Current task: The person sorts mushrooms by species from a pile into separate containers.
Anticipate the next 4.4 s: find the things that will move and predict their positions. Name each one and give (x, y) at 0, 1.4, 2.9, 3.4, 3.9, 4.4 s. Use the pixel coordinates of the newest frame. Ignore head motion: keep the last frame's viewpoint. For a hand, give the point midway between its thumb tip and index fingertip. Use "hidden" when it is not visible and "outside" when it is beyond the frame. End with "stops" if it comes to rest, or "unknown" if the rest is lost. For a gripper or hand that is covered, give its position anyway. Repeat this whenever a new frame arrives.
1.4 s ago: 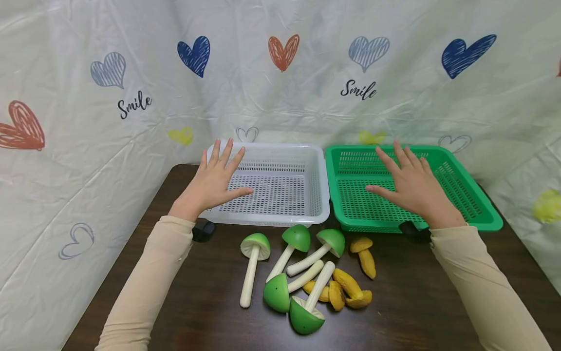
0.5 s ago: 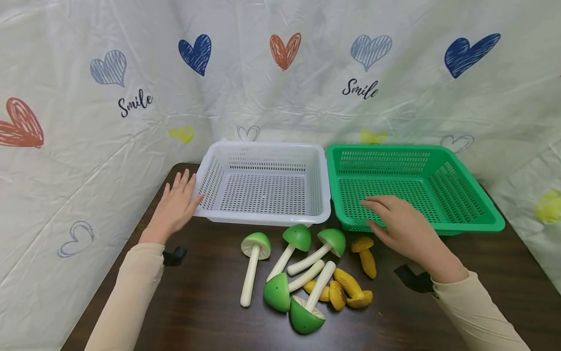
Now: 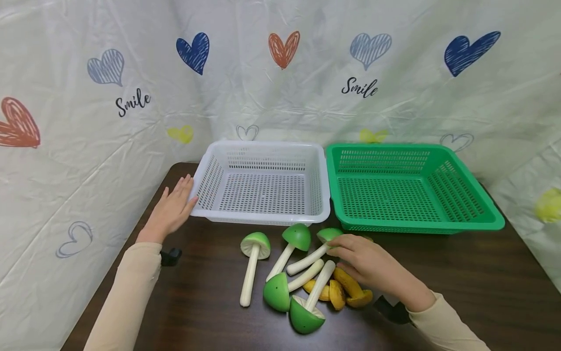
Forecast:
green-capped mushroom with white stem: (310, 304) (311, 306) (309, 299) (309, 294) (305, 281) (305, 274)
right hand: (341, 261) (332, 276) (337, 275) (342, 270) (341, 261) (343, 259)

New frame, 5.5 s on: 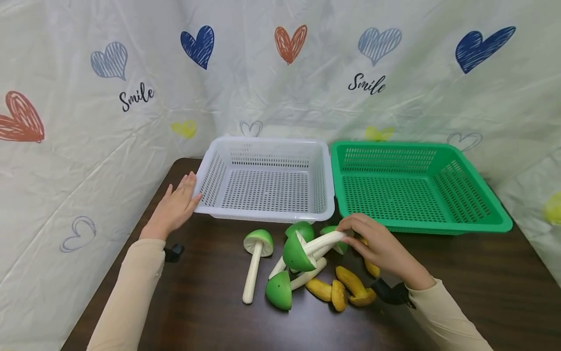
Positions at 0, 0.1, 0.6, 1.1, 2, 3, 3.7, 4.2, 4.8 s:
green-capped mushroom with white stem: (307, 249) (304, 243) (296, 213) (278, 195) (281, 195) (293, 187) stops
right hand: (349, 237) (346, 235) (337, 210) (316, 198) (307, 204) (321, 234) (319, 270) (316, 275) (315, 275)

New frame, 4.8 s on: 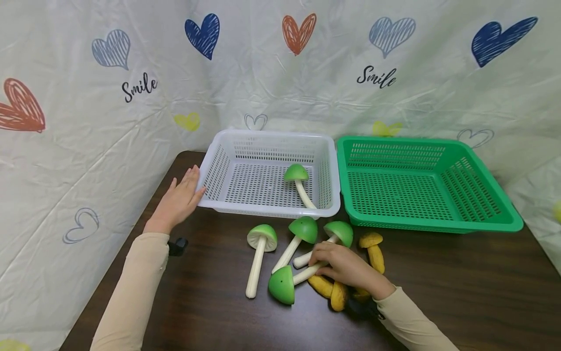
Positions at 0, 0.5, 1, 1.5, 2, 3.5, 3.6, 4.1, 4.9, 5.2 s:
green-capped mushroom with white stem: (292, 280) (290, 280) (288, 280) (287, 279) (289, 273) (296, 234) (294, 232) (290, 218) (278, 194) (279, 191)
right hand: (320, 272) (320, 272) (321, 272) (321, 272) (324, 267) (331, 234) (330, 230) (327, 218) (309, 200) (308, 198)

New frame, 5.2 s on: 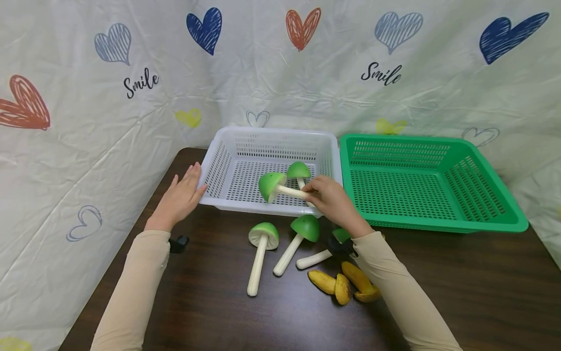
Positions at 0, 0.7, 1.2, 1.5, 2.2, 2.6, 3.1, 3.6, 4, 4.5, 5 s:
right hand: (310, 196) (313, 195) (321, 196) (330, 201) (355, 228) (364, 240) (365, 243) (362, 243) (362, 244) (364, 244) (368, 244)

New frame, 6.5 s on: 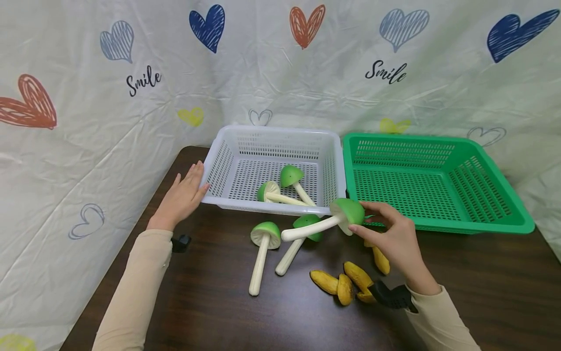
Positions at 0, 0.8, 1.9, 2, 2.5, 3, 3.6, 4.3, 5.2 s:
green-capped mushroom with white stem: (336, 219) (322, 204) (320, 199) (320, 199) (319, 195) (315, 186) (304, 191) stops
right hand: (363, 216) (347, 200) (343, 194) (344, 194) (342, 191) (337, 183) (325, 188) (333, 191) (343, 217)

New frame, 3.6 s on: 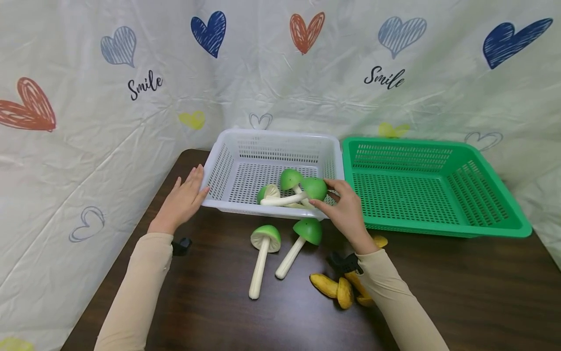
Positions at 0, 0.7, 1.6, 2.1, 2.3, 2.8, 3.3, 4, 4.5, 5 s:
right hand: (325, 191) (332, 194) (342, 220) (340, 232) (336, 235) (330, 236) (325, 234) (321, 232) (324, 234) (328, 237)

